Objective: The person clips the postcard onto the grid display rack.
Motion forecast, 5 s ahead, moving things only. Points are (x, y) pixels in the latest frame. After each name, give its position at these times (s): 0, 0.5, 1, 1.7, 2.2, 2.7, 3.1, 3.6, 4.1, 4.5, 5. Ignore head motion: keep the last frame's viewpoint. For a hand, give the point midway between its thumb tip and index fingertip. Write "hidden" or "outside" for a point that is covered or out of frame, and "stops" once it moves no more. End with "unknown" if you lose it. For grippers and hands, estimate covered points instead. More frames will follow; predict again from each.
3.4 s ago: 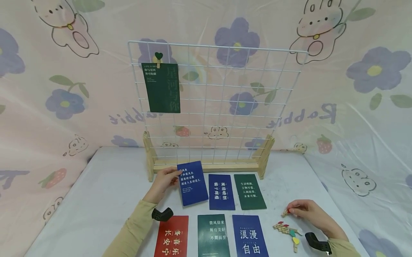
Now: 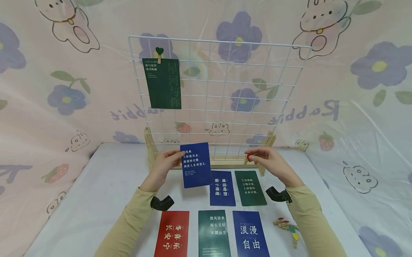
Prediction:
blue postcard with four lines of small text: (196, 165) (196, 158) (198, 153) (200, 141) (196, 128) (195, 114) (195, 108) (196, 104) (198, 97) (198, 93) (199, 88)
wooden clip with red heart: (247, 158) (240, 152) (233, 143) (226, 129) (226, 118) (222, 102) (222, 94) (221, 86) (215, 76) (212, 68) (208, 60)
left hand: (185, 153) (186, 146) (187, 141) (188, 128) (183, 114) (182, 101) (181, 94) (181, 88) (183, 80) (183, 76) (185, 71)
right hand: (249, 156) (242, 149) (235, 140) (228, 126) (228, 113) (226, 98) (225, 89) (223, 80) (218, 71) (215, 62) (212, 53)

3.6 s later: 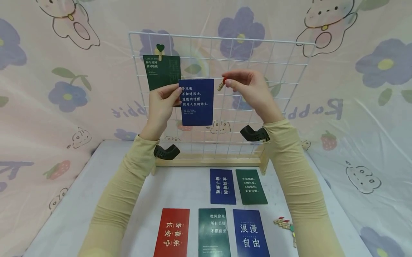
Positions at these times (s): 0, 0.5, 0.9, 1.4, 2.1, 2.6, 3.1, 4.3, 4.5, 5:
blue postcard with four lines of small text: (197, 102) (199, 95) (199, 91) (200, 86) stops
wooden clip with red heart: (222, 84) (217, 73) (213, 66) (210, 57) (205, 54) (203, 54) (201, 54) stops
left hand: (182, 86) (184, 78) (184, 73) (186, 68) (186, 65) (185, 65) (186, 64) (185, 64) (184, 65) (183, 66)
right hand: (225, 78) (219, 68) (216, 60) (214, 50) (210, 46) (206, 45) (204, 46) (206, 46) (211, 50) (222, 65)

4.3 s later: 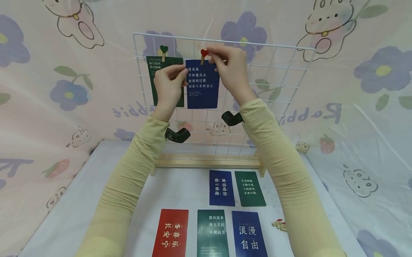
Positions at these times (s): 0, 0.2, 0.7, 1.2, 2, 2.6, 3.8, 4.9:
left hand: (189, 65) (187, 66) (187, 68) (185, 70) (183, 77) (173, 89) (189, 112) (206, 158)
right hand: (210, 48) (214, 53) (225, 68) (224, 78) (226, 89) (225, 95) (235, 109) (265, 154)

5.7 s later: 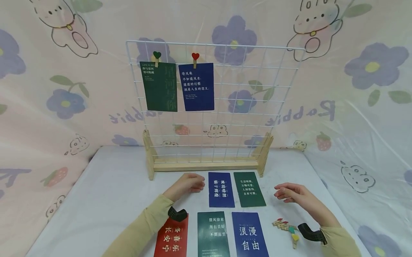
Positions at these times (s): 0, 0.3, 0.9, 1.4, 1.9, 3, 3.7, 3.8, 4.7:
right hand: (280, 189) (281, 197) (281, 202) (282, 204) (282, 205) (282, 205) (282, 211) (281, 211) (279, 216)

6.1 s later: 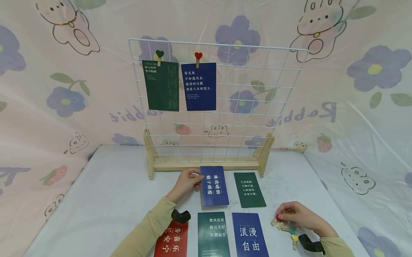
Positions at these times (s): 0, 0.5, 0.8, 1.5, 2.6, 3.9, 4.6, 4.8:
blue postcard with large sideways characters: (214, 186) (213, 185) (213, 185) (214, 182) (215, 174) (217, 167) (219, 157) (220, 154)
wooden clip with red heart: (276, 220) (275, 214) (274, 210) (272, 199) (261, 180) (255, 162) (251, 152) (251, 149)
left hand: (205, 177) (203, 177) (203, 176) (203, 172) (204, 165) (206, 157) (207, 148) (210, 145)
right hand: (280, 218) (280, 213) (279, 209) (275, 195) (265, 177) (258, 161) (255, 150) (255, 147)

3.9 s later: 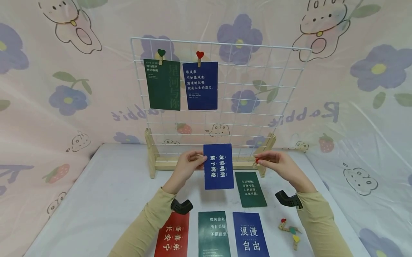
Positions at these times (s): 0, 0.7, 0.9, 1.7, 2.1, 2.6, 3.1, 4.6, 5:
blue postcard with large sideways characters: (218, 166) (220, 156) (222, 154) (228, 132) (229, 125) (232, 117) (233, 109) (237, 89) (236, 88)
wooden clip with red heart: (256, 162) (253, 152) (252, 148) (247, 128) (246, 120) (250, 109) (249, 97) (252, 61) (248, 60)
left hand: (207, 157) (209, 148) (211, 145) (216, 122) (218, 115) (220, 107) (221, 98) (226, 76) (225, 75)
right hand: (259, 160) (256, 150) (256, 147) (252, 123) (252, 116) (256, 105) (255, 94) (258, 55) (254, 54)

